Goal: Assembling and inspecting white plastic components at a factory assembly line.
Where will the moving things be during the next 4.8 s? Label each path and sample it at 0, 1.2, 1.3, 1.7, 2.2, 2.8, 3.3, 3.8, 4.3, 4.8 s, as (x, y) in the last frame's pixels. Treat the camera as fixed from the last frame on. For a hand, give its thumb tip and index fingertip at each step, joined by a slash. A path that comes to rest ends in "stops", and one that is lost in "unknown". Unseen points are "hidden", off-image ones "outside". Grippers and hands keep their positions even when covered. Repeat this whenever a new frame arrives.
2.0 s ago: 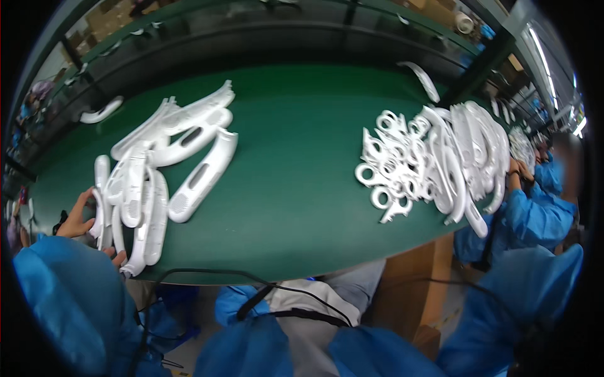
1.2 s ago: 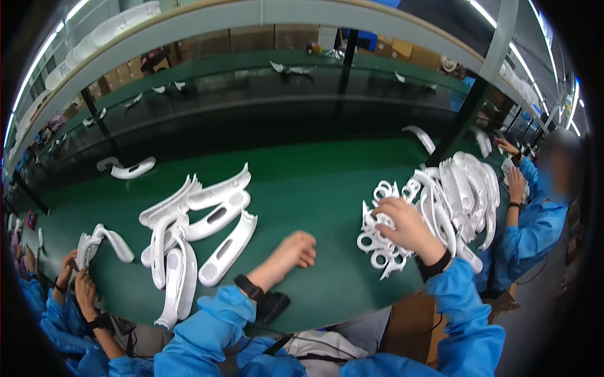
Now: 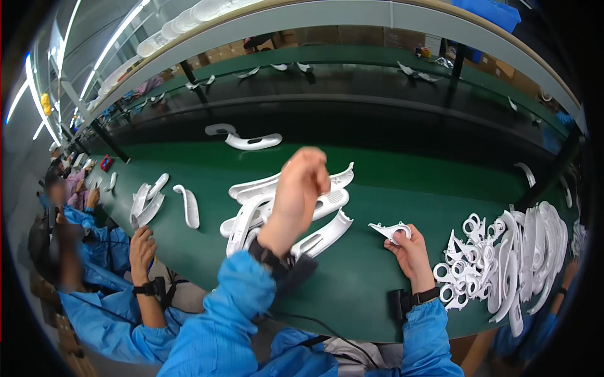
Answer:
white curved plastic shell: (254, 142) (308, 112) (317, 116) (368, 270) (383, 273) (381, 270) (379, 272) (379, 272) (371, 270) (376, 260)
white plastic ring insert: (394, 232) (395, 238) (392, 236) (398, 253) (406, 277) (398, 281) (397, 280) (397, 281) (398, 280) hidden
left hand: (316, 159)/(323, 159) (294, 114)/(294, 105) (313, 113)/(316, 109) (383, 268)/(395, 264) (389, 276)/(395, 263) (388, 285)/(384, 281) (386, 286)/(382, 281) (387, 285)/(384, 280) (388, 282)/(388, 269) (400, 279)/(408, 259)
right hand: (397, 232)/(399, 231) (396, 231)/(400, 237) (406, 224)/(403, 235) (477, 270)/(471, 271) (408, 283)/(411, 285) (400, 290)/(408, 284) (399, 290)/(409, 272) (396, 290)/(403, 274) (395, 289)/(403, 274) (410, 273)/(418, 272)

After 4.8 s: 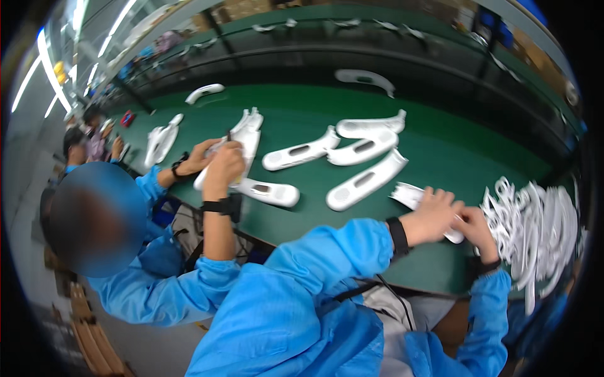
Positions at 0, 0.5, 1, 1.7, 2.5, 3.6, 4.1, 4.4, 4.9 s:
white curved plastic shell: (422, 205) (463, 123) (461, 110) stops
white curved plastic shell: (365, 79) (365, 79) (365, 79) (427, 154) (441, 188) (428, 222) (426, 220) (422, 221) (416, 219)
white plastic ring insert: hidden hidden hidden hidden hidden (463, 218) (451, 232) (449, 236) (439, 236)
left hand: (444, 225)/(452, 206) (432, 204)/(425, 204) (433, 202)/(426, 205) (415, 179)/(408, 179) (435, 189)/(436, 198) (442, 200)/(438, 196) (445, 231)/(441, 225) (443, 237)/(439, 231) (431, 237)/(429, 233)
right hand: (451, 222)/(456, 223) (473, 136)/(474, 143) (411, 110)/(413, 94) (463, 205)/(458, 197) (484, 221)/(490, 215) (469, 234)/(469, 232) (452, 244)/(460, 230) (449, 245)/(454, 246) (438, 245)/(446, 236)

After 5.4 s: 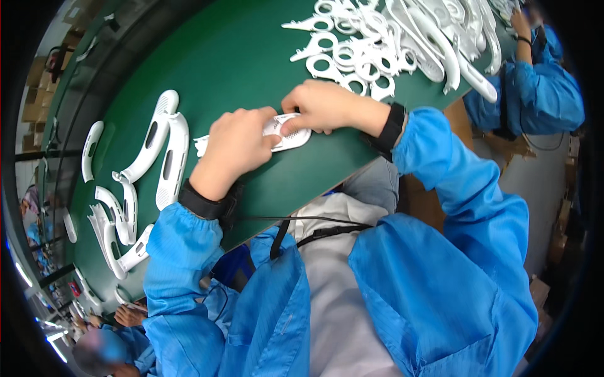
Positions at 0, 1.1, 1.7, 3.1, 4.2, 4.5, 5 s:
white curved plastic shell: (257, 137) (231, 6) stops
white curved plastic shell: (92, 149) (119, 115) (267, 119) (265, 135) (249, 148) (226, 79) outside
white plastic ring insert: hidden hidden (319, 49) (290, 129) (283, 133) hidden hidden
left hand: (273, 139)/(269, 124) (105, 122)/(99, 114) (259, 132)/(242, 115) (273, 148)/(263, 131) (276, 145)/(266, 127) (238, 157)/(221, 135) (260, 204)/(248, 184)
right hand: (288, 134)/(301, 123) (256, 58)/(255, 48) (328, 49)/(329, 39) (297, 132)/(313, 135) (285, 134)/(298, 122) (289, 69)/(307, 75) (293, 25)/(286, 11)

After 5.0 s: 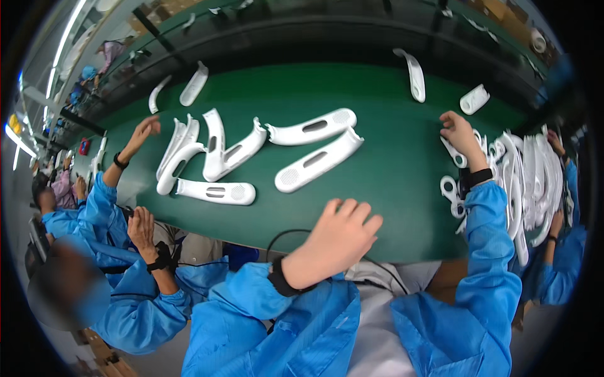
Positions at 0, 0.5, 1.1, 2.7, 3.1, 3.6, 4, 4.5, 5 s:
white curved plastic shell: (193, 84) (193, 84) (193, 84) (404, 201) (411, 201) (416, 200) (415, 206) (434, 168) (460, 109)
white curved plastic shell: (158, 93) (158, 93) (158, 93) (158, 93) (158, 93) (158, 93) (158, 93) (158, 93) (231, 73)
white plastic ring insert: hidden (456, 179) (419, 134) (458, 154) (425, 194) (409, 201) (405, 201) hidden hidden
left hand: (369, 239)/(374, 221) (382, 223)/(384, 216) (401, 177)/(391, 185) (434, 206)/(437, 197) (406, 199)/(403, 187) (399, 207)/(395, 200) (397, 203)/(395, 189) (367, 142)/(362, 122) (239, 72)/(228, 68)
right hand: (441, 131)/(442, 118) (454, 188)/(457, 171) (421, 121)/(421, 128) (470, 156)/(462, 167) (426, 195)/(428, 198) (411, 210)/(420, 194) (408, 212)/(410, 195) (436, 169)/(441, 175) (433, 119)/(429, 119)

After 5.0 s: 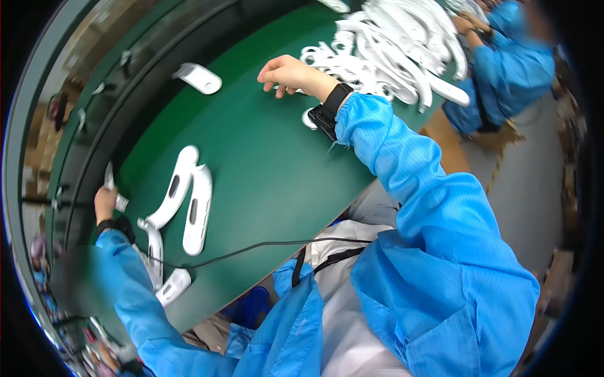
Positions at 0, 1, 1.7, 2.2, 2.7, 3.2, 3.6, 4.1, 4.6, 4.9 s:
white curved plastic shell: (113, 188) (266, 191) (283, 194) (277, 199) (275, 202) (260, 119) (210, 62) stops
white plastic ring insert: hidden (313, 145) (307, 172) (303, 180) (299, 185) hidden hidden hidden hidden hidden
white plastic ring insert: hidden hidden (318, 119) (318, 119) (318, 119) (318, 119) (318, 119) (313, 125) (249, 106) (241, 123)
left hand: (116, 183)/(109, 187) (232, 229)/(225, 197) (289, 181)/(278, 169) (295, 195)/(287, 197) (295, 199)/(284, 188) (213, 234)/(207, 219) (266, 239)/(261, 228) (285, 167)/(282, 164) (267, 138)/(272, 142) (270, 139)/(269, 142)
right hand: (264, 80)/(265, 80) (317, 156)/(306, 141) (308, 173)/(313, 170) (312, 186)/(308, 175) (307, 189)/(301, 176) (301, 97)/(313, 105) (270, 70)/(275, 66) (308, 125)/(298, 114) (247, 94)/(240, 76) (245, 112)/(239, 111)

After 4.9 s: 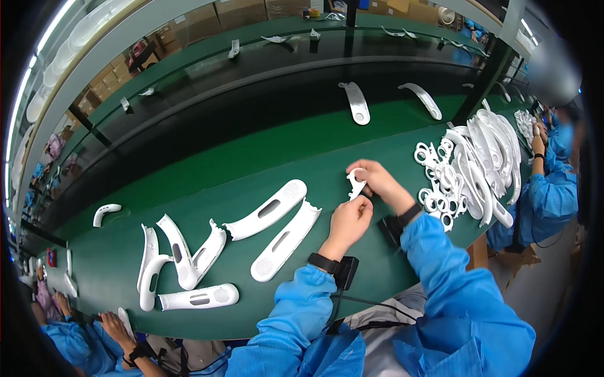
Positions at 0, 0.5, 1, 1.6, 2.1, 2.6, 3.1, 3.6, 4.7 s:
left hand: (369, 207)/(366, 209) (355, 201)/(351, 206) (356, 210)/(355, 209) (357, 211)/(354, 210) (358, 212)/(355, 212) (356, 213)/(354, 213) (369, 209)/(368, 209) (359, 213)/(358, 214) (189, 153)/(228, 206)
right hand: (354, 174)/(347, 169) (357, 180)/(354, 179) (352, 182)/(348, 183) (352, 180)/(349, 182) (353, 180)/(349, 182) (350, 183)/(345, 184) (363, 177)/(360, 178) (354, 184)/(351, 183) (360, 163)/(359, 163)

